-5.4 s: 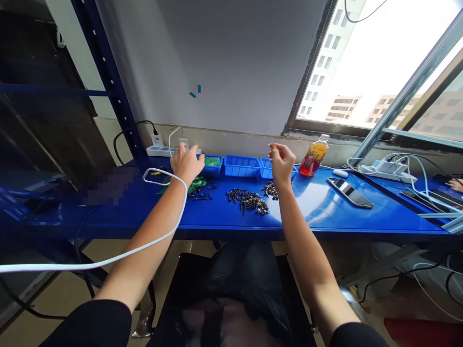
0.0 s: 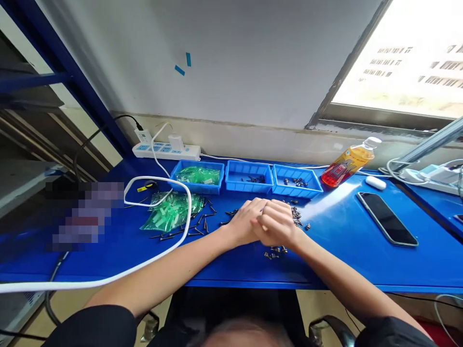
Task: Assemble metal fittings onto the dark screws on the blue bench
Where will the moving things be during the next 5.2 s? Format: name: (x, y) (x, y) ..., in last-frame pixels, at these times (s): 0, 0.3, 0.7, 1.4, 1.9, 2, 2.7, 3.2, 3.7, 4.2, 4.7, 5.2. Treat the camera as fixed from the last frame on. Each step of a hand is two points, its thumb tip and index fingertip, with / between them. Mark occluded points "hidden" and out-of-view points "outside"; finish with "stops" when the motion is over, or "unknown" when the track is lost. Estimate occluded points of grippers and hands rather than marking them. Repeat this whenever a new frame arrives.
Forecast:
left hand: (269, 221)/(273, 218) (262, 214)/(266, 208) (252, 202)/(253, 205) (251, 207)/(254, 206) (250, 202)/(253, 201) (251, 201)/(252, 202) (252, 203)/(252, 207) (252, 206)/(253, 209) (253, 208)/(254, 209) (252, 208)/(254, 208) (253, 210)/(254, 210) (255, 205)/(256, 211)
right hand: (253, 213)/(265, 224) (252, 192)/(259, 205) (257, 204)/(255, 203) (257, 205)/(256, 206) (255, 203)/(255, 207) (254, 203)/(256, 208) (335, 171)/(325, 170) (309, 195)/(307, 188) (309, 184)/(302, 181) (259, 214)/(252, 199) (262, 213)/(255, 200) (259, 206)/(258, 208)

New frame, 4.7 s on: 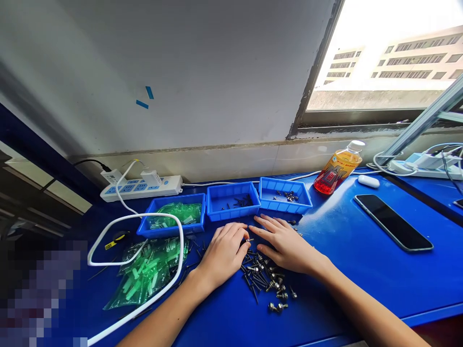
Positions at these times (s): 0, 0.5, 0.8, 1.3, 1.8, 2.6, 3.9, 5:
dark screw with metal fitting: (250, 240) (250, 236) (248, 234) (243, 231) (246, 231) hidden hidden hidden
left hand: (246, 243)/(248, 243) (247, 238)/(250, 244) (240, 227)/(244, 239) (242, 235)/(246, 236) (243, 233)/(246, 239) (244, 232)/(247, 243) (245, 234)/(244, 248) (240, 243)/(245, 240)
right hand: (257, 245)/(247, 229) (253, 237)/(252, 241) (246, 230)/(245, 235) (250, 229)/(247, 235) (251, 230)/(249, 236) (251, 233)/(248, 238) (251, 237)/(250, 242) (244, 247)/(244, 247)

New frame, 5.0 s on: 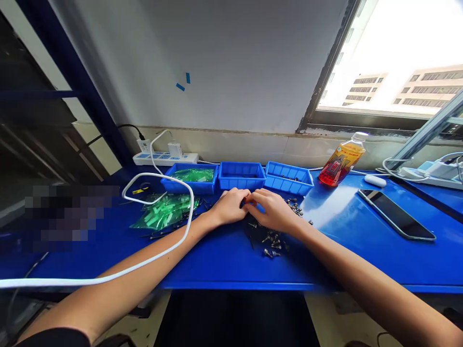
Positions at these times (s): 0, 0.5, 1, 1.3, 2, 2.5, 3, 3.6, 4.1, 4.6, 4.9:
left hand: (243, 207)/(248, 207) (237, 202)/(245, 195) (241, 202)/(245, 198) (239, 204)/(245, 194) (238, 205)/(241, 202) (246, 197)/(251, 197) (241, 198)/(247, 196) (238, 202)/(244, 200) stops
right hand: (247, 206)/(247, 207) (240, 195)/(238, 199) (249, 205)/(239, 202) (249, 203)/(240, 199) (247, 205)/(243, 203) (252, 200)/(249, 199) (249, 202)/(247, 199) (251, 203)/(247, 202) (252, 200)/(251, 200) (252, 198)/(248, 200) (249, 203)/(245, 201)

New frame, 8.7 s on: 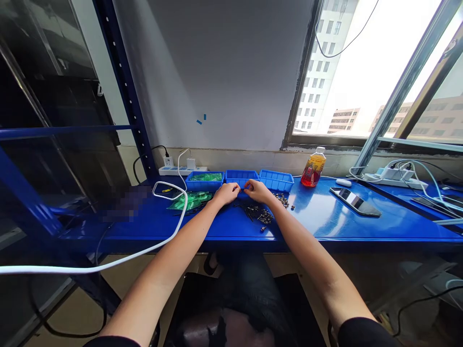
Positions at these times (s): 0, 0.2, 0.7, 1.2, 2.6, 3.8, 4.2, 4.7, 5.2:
left hand: (238, 189)/(240, 193) (238, 189)/(240, 193) (238, 190)/(239, 191) (237, 189)/(239, 193) (234, 199)/(242, 196) (234, 196)/(242, 196) (235, 195)/(242, 196) (236, 193)/(241, 193) (236, 190)/(241, 189)
right hand: (246, 191)/(242, 190) (246, 192)/(242, 192) (246, 190)/(243, 193) (246, 191)/(243, 190) (261, 180)/(261, 181) (256, 187)/(252, 184) (260, 188)/(251, 183) (259, 180)/(251, 179) (243, 194)/(240, 195)

